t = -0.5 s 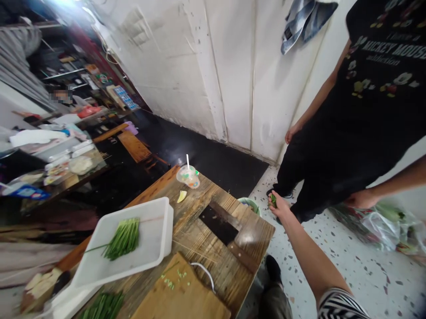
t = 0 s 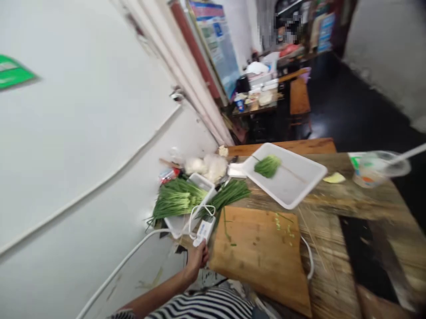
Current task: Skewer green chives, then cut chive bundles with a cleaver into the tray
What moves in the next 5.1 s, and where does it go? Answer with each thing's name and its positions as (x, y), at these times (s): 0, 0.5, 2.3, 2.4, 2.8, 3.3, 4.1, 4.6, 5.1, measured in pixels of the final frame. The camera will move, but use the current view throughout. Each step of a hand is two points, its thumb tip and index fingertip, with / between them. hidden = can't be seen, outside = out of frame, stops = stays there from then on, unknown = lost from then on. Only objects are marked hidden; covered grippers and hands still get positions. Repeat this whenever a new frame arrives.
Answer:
cleaver with wooden handle: (373, 266) (373, 266) (373, 266) (373, 266) (365, 262) (284, 259) (277, 252) (272, 248) (272, 234)
left hand: (205, 238)/(202, 255) (164, 205)/(167, 201) (259, 229)/(259, 236) (263, 228)/(265, 231) (267, 247)/(269, 231) stops

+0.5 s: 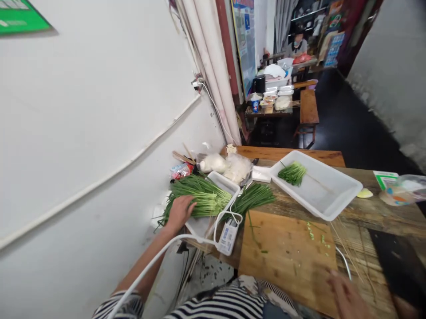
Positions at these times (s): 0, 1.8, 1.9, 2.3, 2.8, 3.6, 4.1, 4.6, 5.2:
cleaver with wooden handle: (399, 270) (399, 270) (399, 270) (403, 278) (333, 272) (324, 264) (319, 261) (319, 246) (289, 259)
bundle of green chives: hidden (272, 246) (275, 244) (267, 242) (264, 240) (263, 240) (263, 239) (264, 239) (269, 245)
left hand: (196, 205)/(197, 201) (304, 240)/(301, 246) (305, 238)/(303, 241) (303, 256)/(303, 240) (302, 255)/(303, 239) (303, 254)/(304, 239) (303, 255)/(304, 240) (303, 256)/(303, 238) (277, 259)/(270, 231)
right hand: (314, 269)/(307, 267) (302, 288)/(305, 303) (305, 285)/(311, 300) (396, 306)/(419, 301) (348, 317)/(343, 315) (334, 302)/(329, 297) (334, 301)/(328, 296) (326, 273)/(324, 274) (301, 297)/(299, 293)

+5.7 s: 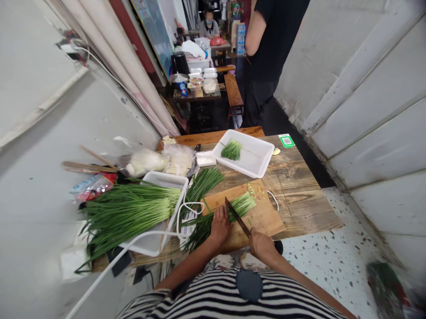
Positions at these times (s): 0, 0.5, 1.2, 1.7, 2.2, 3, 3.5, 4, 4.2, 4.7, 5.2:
cleaver with wooden handle: (239, 219) (230, 205) (304, 197) (300, 197) (298, 192) stops
bundle of green chives: (226, 214) (229, 210) (232, 149) stops
bunch of cut chive leaves: hidden hidden (199, 230) (201, 231) (206, 180) (203, 183) stops
bundle of green chives: hidden hidden hidden hidden hidden hidden hidden hidden hidden (141, 207) (104, 246)
left hand: (232, 220)/(226, 206) (231, 221)/(226, 207) (227, 220)/(223, 208) (222, 212)/(223, 211) (209, 170)/(209, 170) (208, 218)/(210, 206) unknown
right hand: (253, 241)/(251, 237) (238, 220)/(238, 220) (302, 212)/(312, 208) (289, 210)/(294, 208) (266, 218)/(262, 219) (250, 142)/(248, 145) (248, 147)/(247, 150) (251, 151)/(252, 148) (256, 181)/(255, 178) (200, 233)/(195, 237) (203, 245)/(198, 246)

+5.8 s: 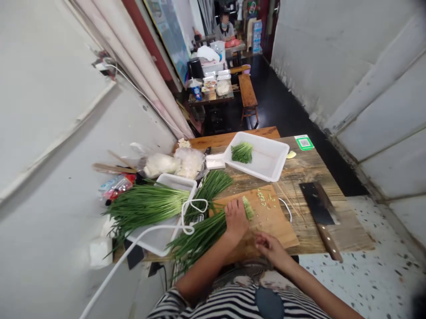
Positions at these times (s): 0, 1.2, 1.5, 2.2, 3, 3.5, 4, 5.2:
cleaver with wooden handle: (321, 211) (274, 216) (272, 215) (266, 204) (246, 226) (242, 223) (236, 211) (321, 205)
bundle of green chives: (216, 226) (228, 217) (228, 217) (227, 218) (228, 219) (229, 219) (233, 215) (250, 209)
left hand: (244, 212)/(240, 197) (261, 217)/(257, 202) (261, 216)/(258, 201) (262, 217)/(257, 200) (240, 232)/(232, 206) (237, 226)/(232, 208) (237, 226)/(233, 210) (224, 210)/(226, 208)
right hand: (255, 242)/(251, 234) (284, 238)/(284, 240) (280, 235)/(280, 236) (275, 222)/(276, 224) (257, 248)/(256, 248) (253, 246)/(253, 245) (247, 234)/(246, 234) (294, 219)/(296, 221)

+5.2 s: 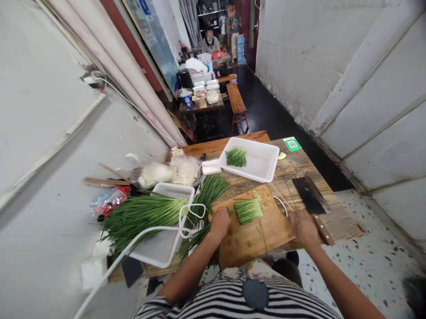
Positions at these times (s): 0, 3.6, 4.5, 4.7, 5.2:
bunch of cut chive leaves: (203, 234) (208, 195) stops
bundle of green chives: hidden hidden (153, 208) (151, 210) (101, 245)
left hand: (224, 213)/(225, 211) (149, 250)/(154, 242) (178, 208)/(172, 196) (171, 203)/(169, 205) (85, 240)/(94, 238)
right hand: (290, 215)/(292, 217) (236, 161)/(237, 162) (229, 211)/(228, 212) (239, 230)/(238, 233) (224, 234)/(220, 238)

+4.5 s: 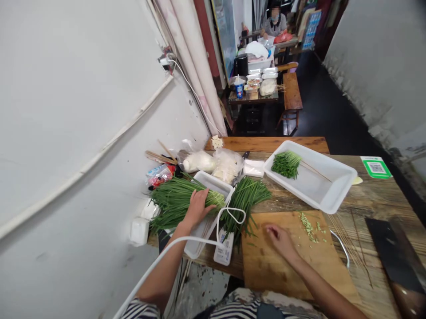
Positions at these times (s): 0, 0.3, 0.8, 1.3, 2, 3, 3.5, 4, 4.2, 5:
cleaver with wooden handle: (397, 261) (397, 261) (397, 261) (397, 261) (397, 261) (345, 267) (318, 254) (320, 253) (318, 251) (307, 254)
bundle of green chives: (193, 198) (191, 200) (150, 222) (204, 233) (264, 245) (259, 243) stops
left hand: (214, 205)/(211, 190) (210, 199)/(207, 199) (140, 214)/(146, 213) unknown
right hand: (268, 229)/(264, 229) (276, 257)/(271, 258) (260, 257)/(253, 258) (243, 296)/(232, 271) (315, 273)/(310, 266) (373, 315)/(369, 310) (340, 292)/(338, 293) (338, 291)/(336, 292) (340, 291)/(338, 292) (326, 295)/(325, 296)

